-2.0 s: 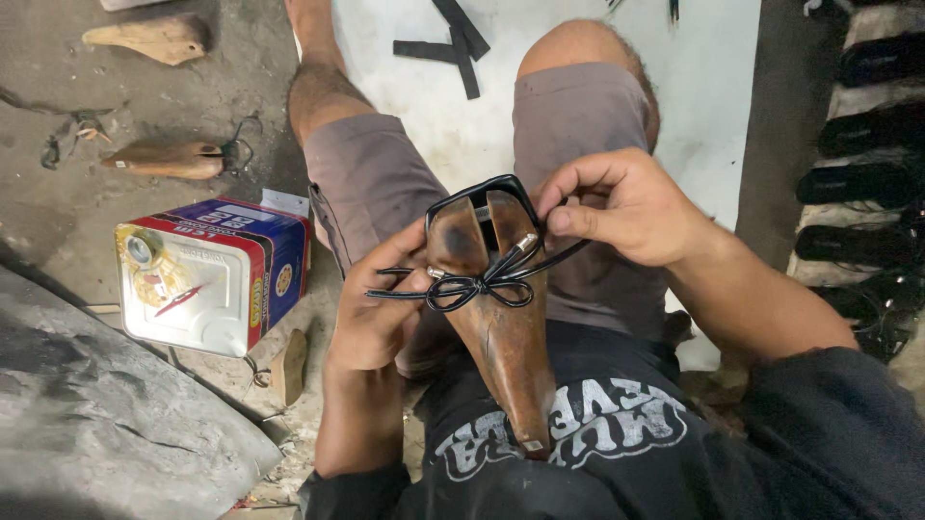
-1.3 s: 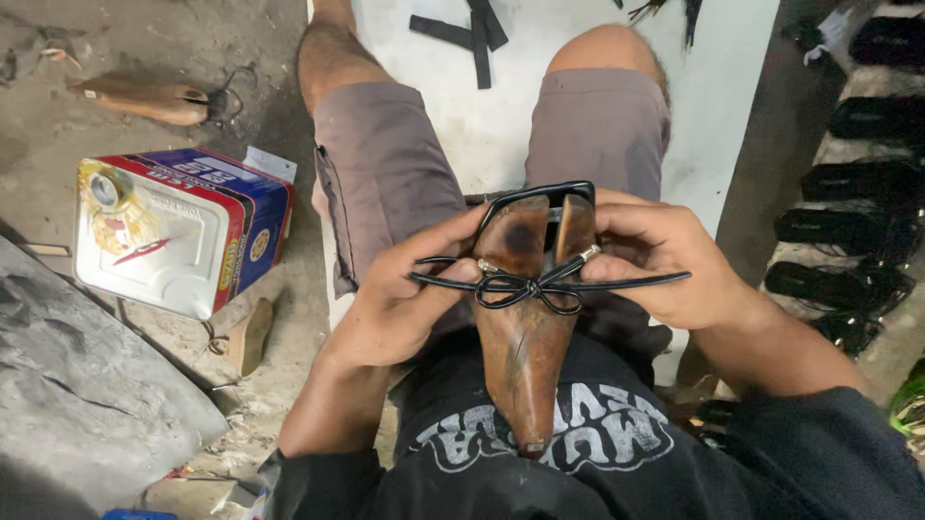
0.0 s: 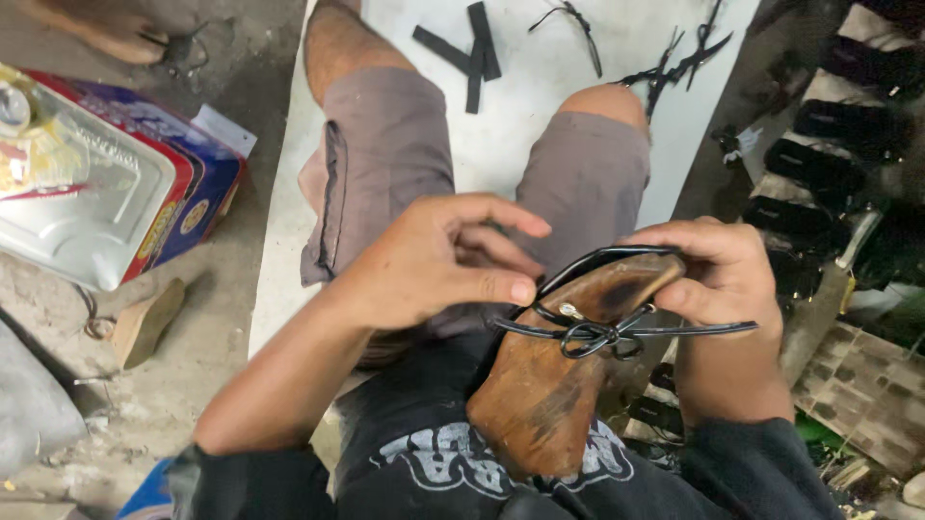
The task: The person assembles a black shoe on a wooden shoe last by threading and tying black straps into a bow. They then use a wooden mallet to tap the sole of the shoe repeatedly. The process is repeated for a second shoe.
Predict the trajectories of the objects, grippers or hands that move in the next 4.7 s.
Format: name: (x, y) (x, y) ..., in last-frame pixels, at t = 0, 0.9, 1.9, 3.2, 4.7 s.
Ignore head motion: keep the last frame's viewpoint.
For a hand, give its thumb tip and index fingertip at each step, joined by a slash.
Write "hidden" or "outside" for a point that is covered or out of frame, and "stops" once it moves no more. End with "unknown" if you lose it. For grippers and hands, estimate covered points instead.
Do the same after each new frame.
wooden shoe last with sandal sole: (567, 361) (574, 304) (511, 298) (586, 325) (575, 270)
black bow strap with metal tips: (607, 335) (585, 257) (487, 261) (628, 290) (587, 217)
left hand: (530, 288)/(540, 232) (523, 255)/(509, 250) (454, 255)/(447, 245) (559, 292)/(536, 279) (518, 254)/(587, 269)
right hand: (665, 299)/(633, 249) (678, 258)/(657, 260) (612, 284)/(616, 269) (625, 226)/(618, 206) (661, 140)/(645, 122)

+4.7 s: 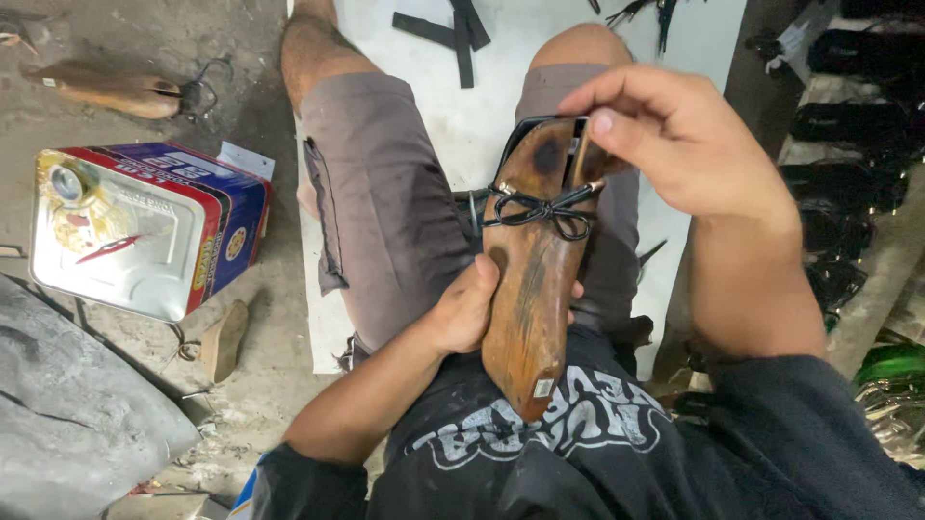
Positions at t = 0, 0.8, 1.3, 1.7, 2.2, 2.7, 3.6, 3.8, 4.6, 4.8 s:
wooden shoe last with sandal sole: (538, 267) (547, 227) outside outside (561, 187) (580, 237) (590, 218) stops
black bow strap with metal tips: (549, 209) (543, 190) outside outside (550, 140) (586, 184) (613, 167) stops
black bow strap with metal tips: hidden outside outside outside outside (600, 251) (648, 220) (616, 232) (603, 248) (608, 256)
left hand: (480, 262)/(561, 260) (543, 307)/(519, 222) (498, 35)/(444, 29) (511, 25)/(463, 26) (564, 250)/(536, 185) (599, 299)/(556, 225) (573, 264)/(546, 227) (559, 262)/(534, 234) (542, 263)/(548, 257) (563, 268)/(566, 254)
right hand: (591, 125)/(575, 110) (630, 95)/(626, 62) outside outside (712, 88)/(717, 80) (625, 273)/(645, 260) (654, 254)/(675, 241) (644, 275)/(655, 265) (632, 285)/(633, 270) (629, 290)/(632, 277)

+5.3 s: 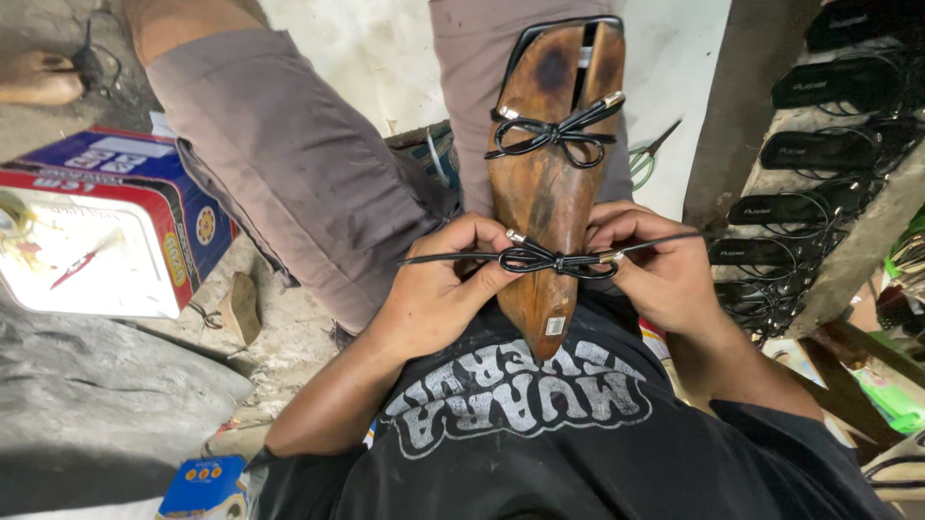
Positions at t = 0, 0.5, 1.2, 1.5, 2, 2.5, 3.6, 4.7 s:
wooden shoe last with sandal sole: (549, 185) (539, 195) (440, 261) (440, 288) (467, 247) (596, 236) (620, 273) (474, 235)
black bow strap with metal tips: (554, 133) (529, 143) (380, 228) (374, 272) (433, 215) (633, 161) (656, 238) (433, 212)
black bow strap with metal tips: (558, 263) (516, 278) (402, 365) (406, 391) (461, 354) (631, 291) (628, 346) (453, 333)
left hand: (518, 264)/(509, 253) (496, 274)/(478, 264) (460, 268)/(472, 240) (452, 262)/(455, 240) (459, 295)/(445, 281) (507, 295)/(501, 287) (554, 372)/(521, 296) (445, 265)/(463, 191)
right hand: (595, 258)/(595, 248) (572, 269)/(578, 259) (546, 304)/(550, 279) (540, 315)/(539, 286) (597, 232)/(510, 147) (648, 102)/(616, 69) (709, 189)/(629, 131) (569, 284)/(558, 277)

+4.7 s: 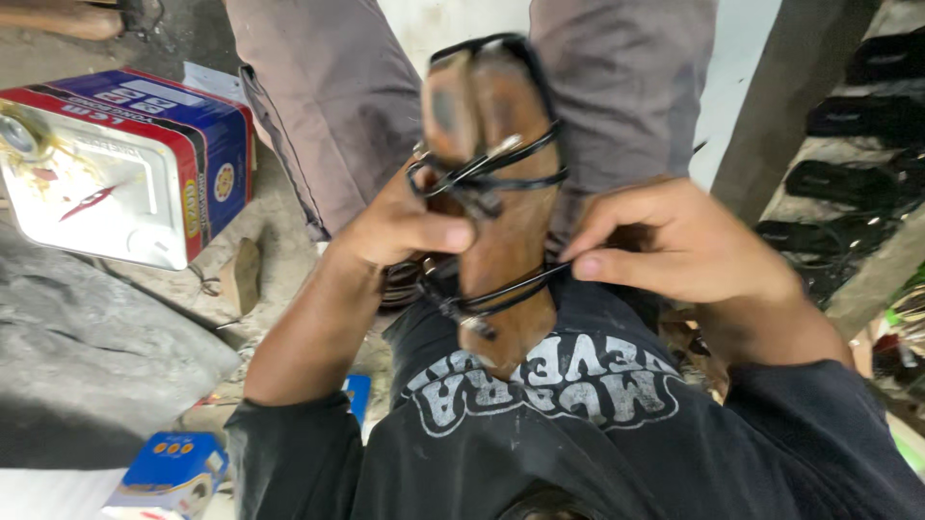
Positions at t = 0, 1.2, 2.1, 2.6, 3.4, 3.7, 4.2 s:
wooden shoe last with sandal sole: (494, 209) (481, 336) (603, 183) (587, 220) (599, 240) (608, 252) (522, 143)
black bow strap with metal tips: (455, 178) hidden (642, 128) (638, 144) (663, 167) (687, 210) (537, 87)
black bow strap with metal tips: (460, 308) hidden (622, 253) (623, 263) (627, 279) (624, 312) (409, 184)
left hand: (462, 235)/(489, 161) (455, 370)/(527, 290) (510, 235)/(505, 226) (487, 218)/(502, 225) (509, 226)/(512, 234) (558, 289)/(561, 232) (442, 228)/(425, 126)
right hand: (589, 273)/(577, 264) (551, 316)/(494, 230) (644, 31)/(622, 27) (662, 51)/(640, 56) (714, 80)/(664, 79) (819, 158)/(755, 147) outside

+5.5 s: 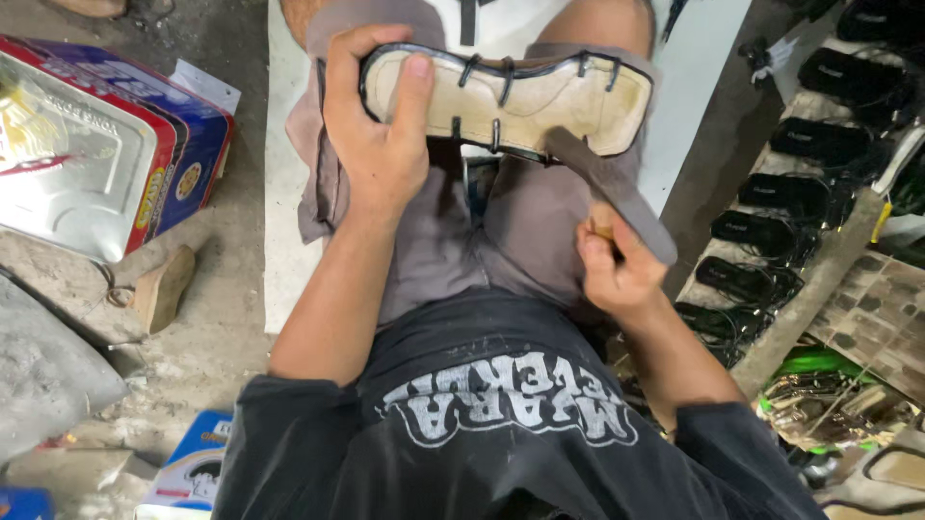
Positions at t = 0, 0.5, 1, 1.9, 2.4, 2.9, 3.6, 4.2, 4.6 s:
wooden shoe last with sandal sole: (503, 104) (504, 110) (517, 110) (533, 94) (539, 100) (536, 103) (529, 94) (506, 109) (495, 103)
black bow strap with metal tips: (596, 66) (593, 77) (608, 78) (626, 65) (631, 76) (623, 79) (619, 66) (586, 78) (572, 74)
black bow strap with metal tips: (488, 75) (487, 83) (501, 80) (521, 61) (524, 71) (519, 72) (510, 60) (493, 80) (485, 77)
hammer with wooden handle: (607, 199) (627, 219) (816, 377) (915, 360) outside (837, 181) outside (846, 333) (811, 387)
left hand: (419, 69)/(398, 42) (413, 57)/(391, 34) (427, 55)/(406, 33) (441, 64)/(419, 28) (443, 66)/(425, 42) (438, 65)/(420, 41) (433, 59)/(419, 33) (426, 72)/(406, 47) (422, 65)/(402, 44)
right hand: (598, 240)/(600, 216) (622, 255)/(619, 236) (658, 324)/(665, 296) (834, 373)/(773, 348) (805, 299)/(778, 269) (736, 214)/(751, 194) (797, 295)/(776, 250) (601, 222)/(605, 197) (716, 362)/(673, 320)

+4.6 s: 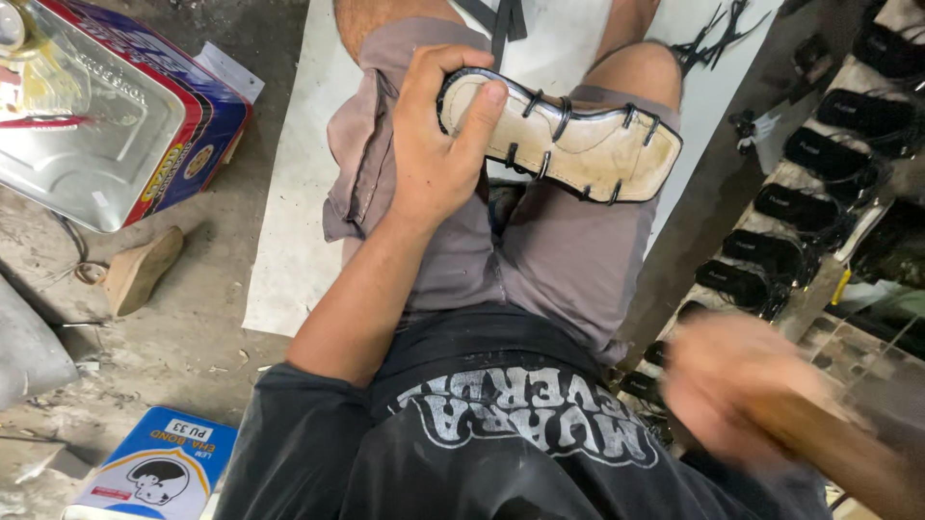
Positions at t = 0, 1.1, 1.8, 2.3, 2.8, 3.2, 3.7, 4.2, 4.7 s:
wooden shoe last with sandal sole: (559, 137) (555, 148) (566, 147) (546, 135) (567, 160) (551, 186) (533, 179) (581, 165) (599, 202)
black bow strap with metal tips: (640, 124) (625, 143) (642, 145) (659, 142) (673, 140) (661, 176) (629, 175) (668, 181) (686, 205)
black bow strap with metal tips: (555, 111) (540, 118) (543, 111) (546, 105) (577, 101) (571, 112) (564, 108) (613, 112) (594, 142)
hammer with wooden handle: (846, 448) (648, 213) (604, 166) (680, 179) (646, 199) (628, 210) (612, 220) (612, 220) hidden
flat black rectangular strip: (500, 36) (500, 36) (500, 36) (500, 36) (500, 36) (500, 36) (507, 90) (732, 179) (729, 256)
left hand: (497, 90)/(479, 65) (479, 94)/(478, 71) (490, 94)/(487, 71) (465, 96)/(456, 65) (485, 131)/(474, 94) (468, 140)/(459, 114) (472, 117)/(452, 101) (548, 128)/(552, 81) (632, 70)/(637, 38)
right hand: (753, 414)/(714, 369) (589, 275)/(592, 247) (594, 244)/(604, 220) (654, 233)/(664, 194) (587, 156)/(600, 136) (535, 51)/(551, 45) (536, 70)/(544, 64) (758, 192)/(762, 191) (852, 266)/(829, 244)

